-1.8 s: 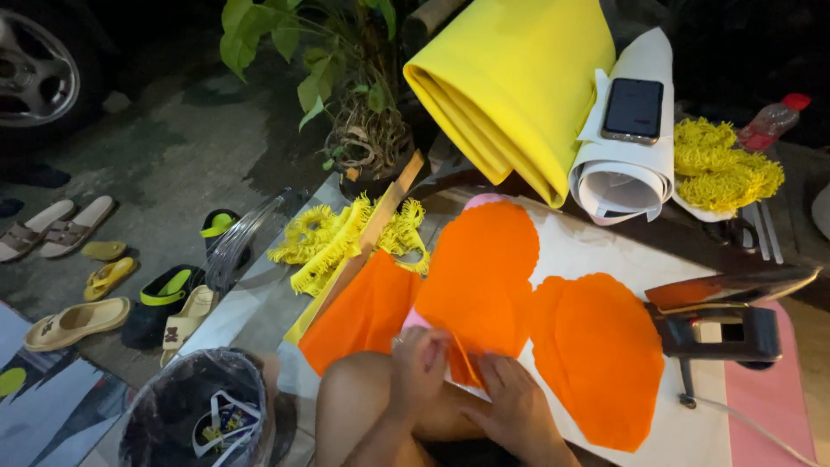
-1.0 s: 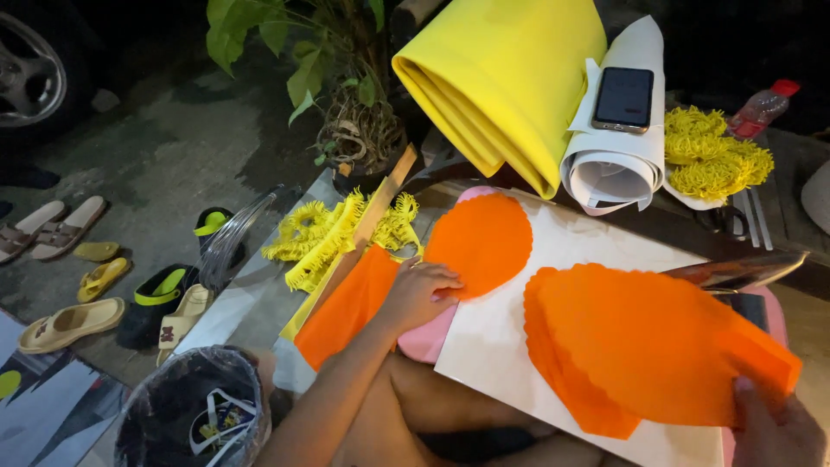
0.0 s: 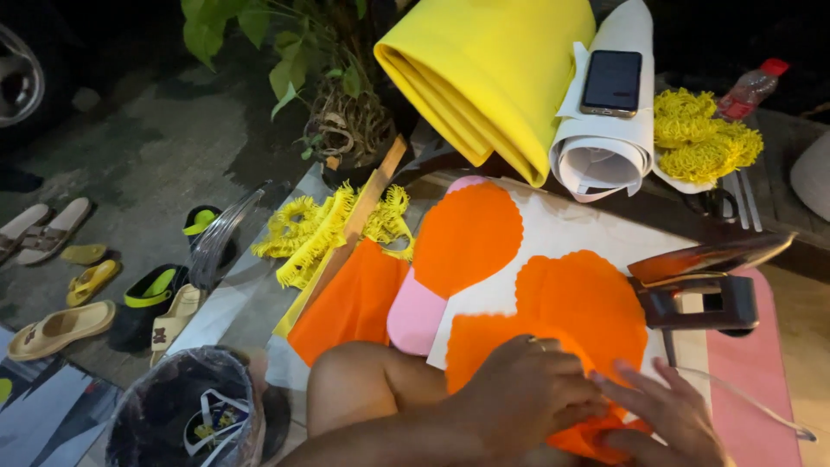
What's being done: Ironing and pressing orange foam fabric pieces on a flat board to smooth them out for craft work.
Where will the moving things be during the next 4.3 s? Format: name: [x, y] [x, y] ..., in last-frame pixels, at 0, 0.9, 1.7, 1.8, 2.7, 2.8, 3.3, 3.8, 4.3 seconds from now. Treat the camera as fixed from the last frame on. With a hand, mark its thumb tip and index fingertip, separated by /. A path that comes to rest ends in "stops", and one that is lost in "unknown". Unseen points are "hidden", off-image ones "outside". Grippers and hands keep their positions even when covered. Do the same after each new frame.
orange scalloped foam petal: [532, 374] [578, 279] [577, 307] [577, 307] [595, 315] [593, 312] [588, 312] hidden hidden
orange scalloped foam petal: [467, 239] [467, 239] [480, 230] [480, 229] [517, 236] [502, 226] [504, 223] [590, 316] [590, 322]
left hand: [593, 409]/[589, 401] [460, 286]/[456, 262] [449, 278]/[459, 265] [449, 278]/[460, 263] [484, 273]/[480, 250] [477, 265]/[473, 239] [512, 289]/[526, 242] [597, 396]/[595, 350] [448, 245]/[431, 243]
right hand: [608, 444]/[616, 403] [628, 357]/[611, 345] [595, 359]/[613, 332] [595, 357]/[613, 325] [612, 363]/[629, 333] [589, 361]/[603, 330] [571, 369]/[590, 334] [629, 374]/[631, 350] [573, 372]/[571, 349]

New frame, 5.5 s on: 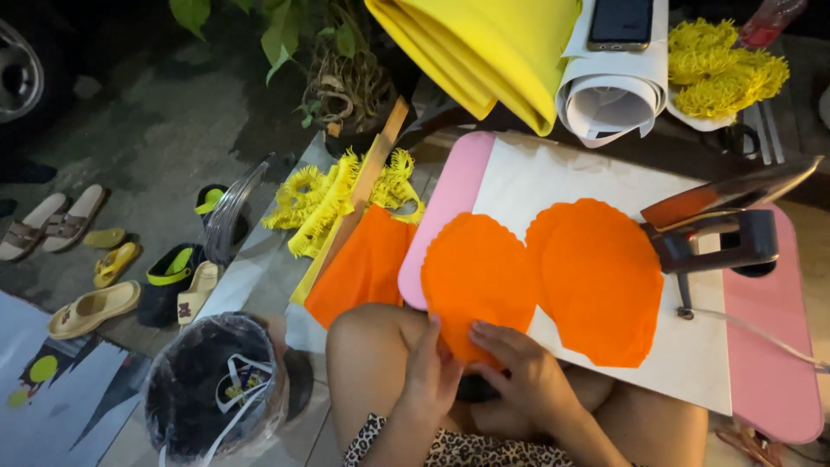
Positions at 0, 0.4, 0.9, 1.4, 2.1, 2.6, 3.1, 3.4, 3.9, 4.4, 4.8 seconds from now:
orange scalloped foam petal: [479, 284] [478, 285] [479, 285] [482, 284] [482, 285] [480, 285] [494, 284] [497, 287] [510, 294] [640, 289] [623, 228]
stack of orange foam petals: [477, 287] [470, 291] [464, 295] [462, 303] [464, 303] [465, 296] [454, 301] [455, 302] [453, 310] [478, 308] [486, 310]
left hand: [433, 321]/[456, 316] [433, 320]/[456, 308] [449, 326]/[460, 309] [447, 326]/[458, 313] [446, 327]/[457, 318] [440, 323]/[458, 320] [438, 328]/[455, 319] [431, 327]/[454, 318] [446, 332]/[452, 320] [454, 341]/[455, 331] [463, 349]/[454, 334]
right hand: [481, 372]/[475, 337] [499, 353]/[489, 337] [499, 342]/[508, 326] [522, 321]/[528, 315] [501, 331]/[514, 323] [479, 371]/[475, 338] [529, 328]/[545, 335] [543, 315]/[539, 329] [547, 322]/[549, 313] [683, 197]/[671, 153] [629, 295]/[618, 275]

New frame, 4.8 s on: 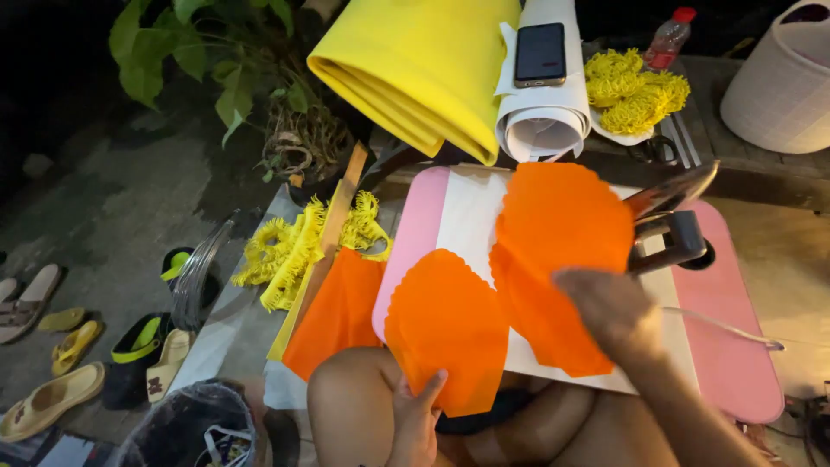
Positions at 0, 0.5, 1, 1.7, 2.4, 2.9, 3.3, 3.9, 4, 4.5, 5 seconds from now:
orange scalloped foam petal: [565, 240] [548, 291] stops
orange scalloped foam petal: [447, 332] [451, 330] [451, 332] [480, 329] [456, 304] [457, 344] [454, 346] [446, 342] [445, 343] [449, 349] [462, 357]
stack of orange foam petals: [447, 333] [451, 333] [444, 335] [440, 348] [442, 365] [448, 350] [450, 350] [446, 343] [445, 344] [449, 351] [462, 360]
left hand: [441, 377]/[432, 364] [419, 368]/[432, 361] [432, 375]/[423, 356] [434, 385]/[434, 384] [431, 407]/[439, 398] [424, 372]/[423, 368] [424, 370]/[424, 372] [423, 367]/[425, 363] [427, 371]/[426, 364] [429, 363]/[427, 350] [421, 324]/[417, 316]
right hand: [577, 300]/[564, 284] [487, 429]/[488, 392] [484, 413]/[474, 395] [542, 351]/[538, 339] [460, 419]/[463, 371] [472, 449]/[461, 429] [484, 420]/[479, 411] [500, 392]/[509, 380] [497, 394]/[507, 381] [503, 394]/[514, 360] [523, 400]/[525, 367]

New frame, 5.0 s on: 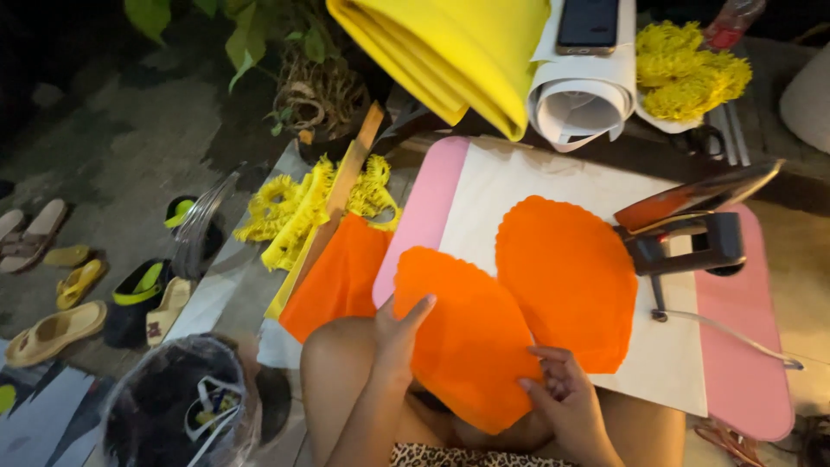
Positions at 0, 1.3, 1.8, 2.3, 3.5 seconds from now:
orange scalloped foam petal: [568, 282] [568, 282] [568, 282] [568, 282] [564, 257]
orange scalloped foam petal: [467, 337] [493, 307] [473, 312] [439, 321] [436, 329]
stack of orange foam petals: [467, 340] [493, 308] [473, 313] [439, 322] [436, 330]
left hand: [428, 300]/[425, 291] [425, 308]/[426, 289] [383, 308]/[413, 292] [416, 331]/[403, 312] [431, 362]/[422, 348]
right hand: [525, 386]/[531, 353] [567, 327]/[572, 307] [548, 328]/[549, 318] [534, 351]/[536, 332] [599, 334]/[592, 302]

